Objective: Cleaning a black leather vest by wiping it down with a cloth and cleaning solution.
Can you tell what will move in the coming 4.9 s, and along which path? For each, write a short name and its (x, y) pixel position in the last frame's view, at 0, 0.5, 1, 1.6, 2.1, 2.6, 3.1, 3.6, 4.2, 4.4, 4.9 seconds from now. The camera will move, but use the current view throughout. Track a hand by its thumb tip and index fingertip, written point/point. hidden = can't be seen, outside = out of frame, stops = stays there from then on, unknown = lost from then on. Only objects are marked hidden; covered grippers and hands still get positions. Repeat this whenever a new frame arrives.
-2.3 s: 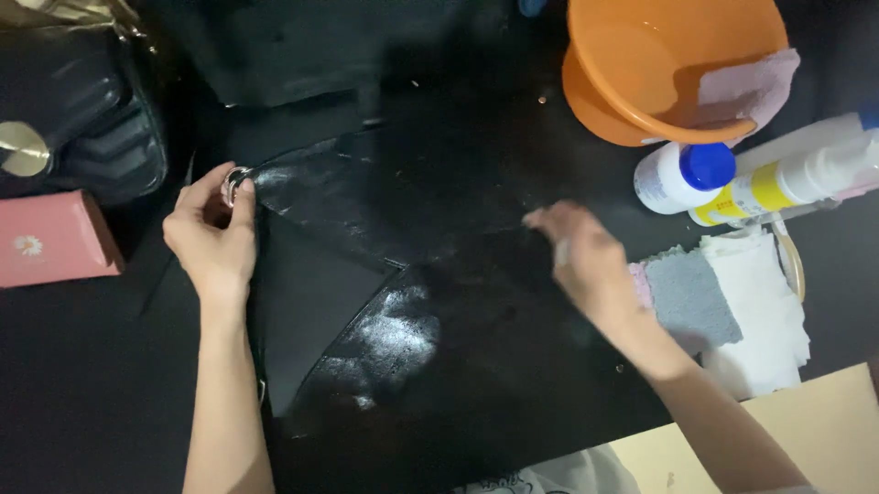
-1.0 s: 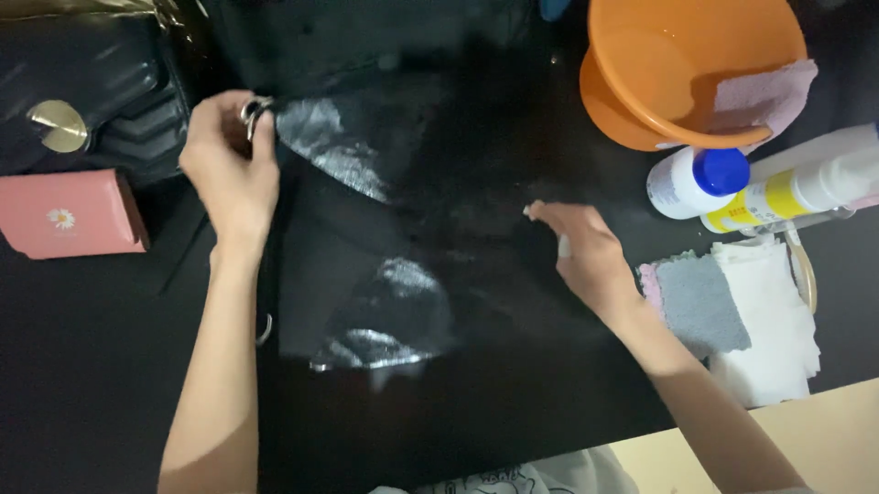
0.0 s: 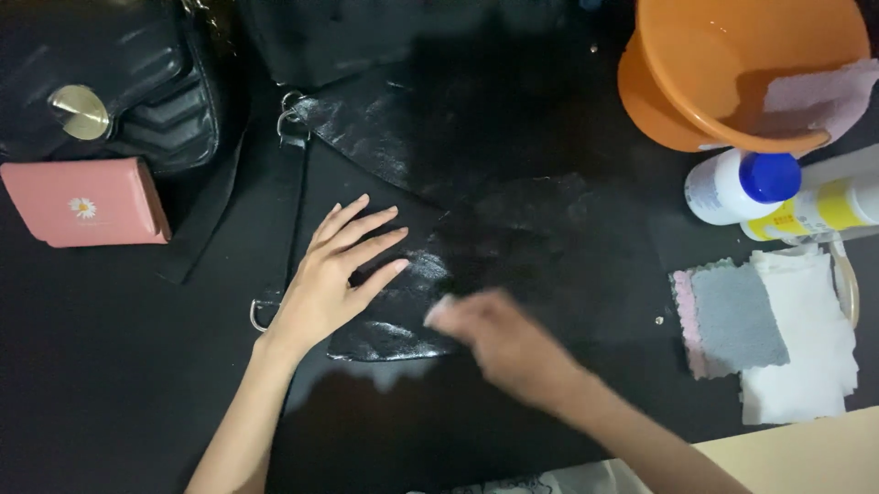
small white wiping cloth: (439, 313) (427, 344) (501, 329) (505, 304) (611, 220) (621, 214) (613, 123) (649, 240) (613, 251) (567, 271) (519, 332)
left hand: (401, 269)/(407, 235) (401, 269)/(406, 239) (400, 269)/(407, 239) (408, 377)/(414, 233) (403, 374)/(406, 241) (405, 366)/(404, 244) (402, 366)/(398, 245) (411, 364)/(404, 244) (415, 358)/(401, 242) (413, 360)/(399, 243) (411, 372)/(398, 244)
right hand: (458, 336)/(432, 324) (459, 369)/(424, 361) (526, 354)/(465, 352) (473, 358)/(443, 318) (562, 239)/(560, 194) (573, 219)/(582, 173) (581, 135)/(590, 92) (599, 247)/(614, 197) (586, 269)/(566, 223) (557, 306)/(534, 263) (495, 377)/(458, 334)

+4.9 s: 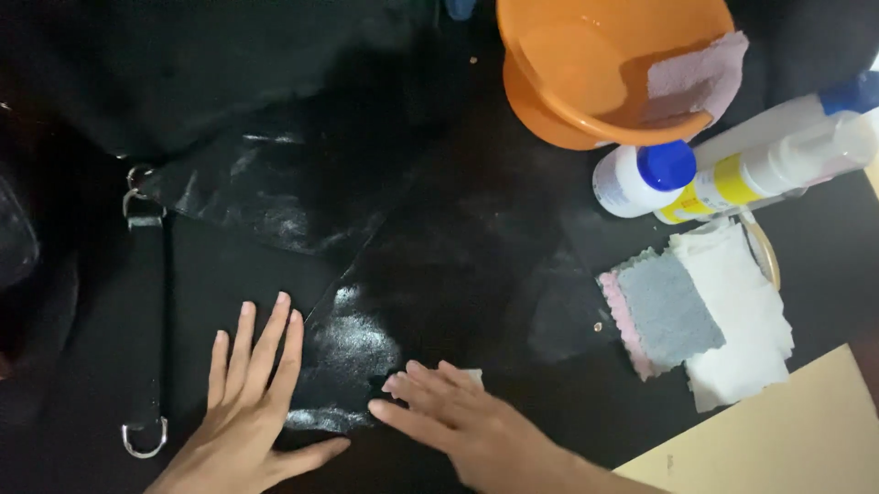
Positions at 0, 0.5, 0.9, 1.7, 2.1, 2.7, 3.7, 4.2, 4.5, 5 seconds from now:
small white wiping cloth: (453, 380) (479, 375) (588, 354) (604, 308) (582, 245) (611, 358) (474, 378) (535, 271) (485, 295) (424, 362)
right hand: (438, 434)/(384, 403) (463, 413)/(406, 404) (568, 384)/(527, 354) (606, 364)/(571, 299) (576, 285)/(554, 219) (628, 407)/(569, 345) (471, 417)/(423, 359) (525, 320)/(475, 256) (519, 353)/(424, 306) (459, 404)/(367, 389)

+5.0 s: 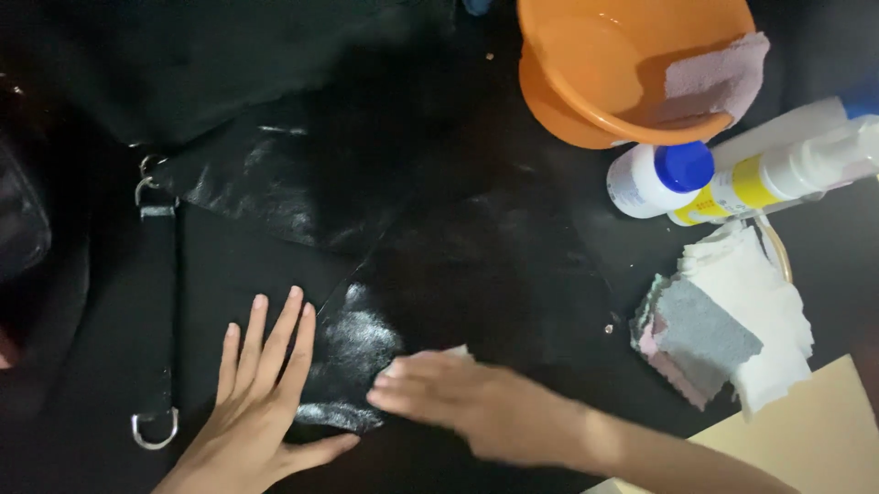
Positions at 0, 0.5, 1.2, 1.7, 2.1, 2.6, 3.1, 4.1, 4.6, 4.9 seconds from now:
small white wiping cloth: (437, 360) (417, 311) (374, 401) (602, 324) (358, 400) (557, 361) (427, 358) (509, 152) (363, 339) (351, 344)
left hand: (356, 444)/(314, 308) (357, 441)/(314, 310) (341, 445)/(313, 311) (359, 445)/(312, 311) (342, 457)/(310, 315) (346, 457)/(310, 307) (351, 449)/(312, 308) (358, 445)/(318, 311) (349, 451)/(294, 303) (286, 481)/(261, 318)
right hand: (470, 403)/(380, 386) (420, 360)/(363, 315) (389, 445)/(315, 422) (584, 371)/(555, 306) outside/(287, 430) (549, 400)/(511, 351) (429, 401)/(368, 371) (488, 173)/(483, 104) (338, 403)/(304, 332) (340, 398)/(292, 330)

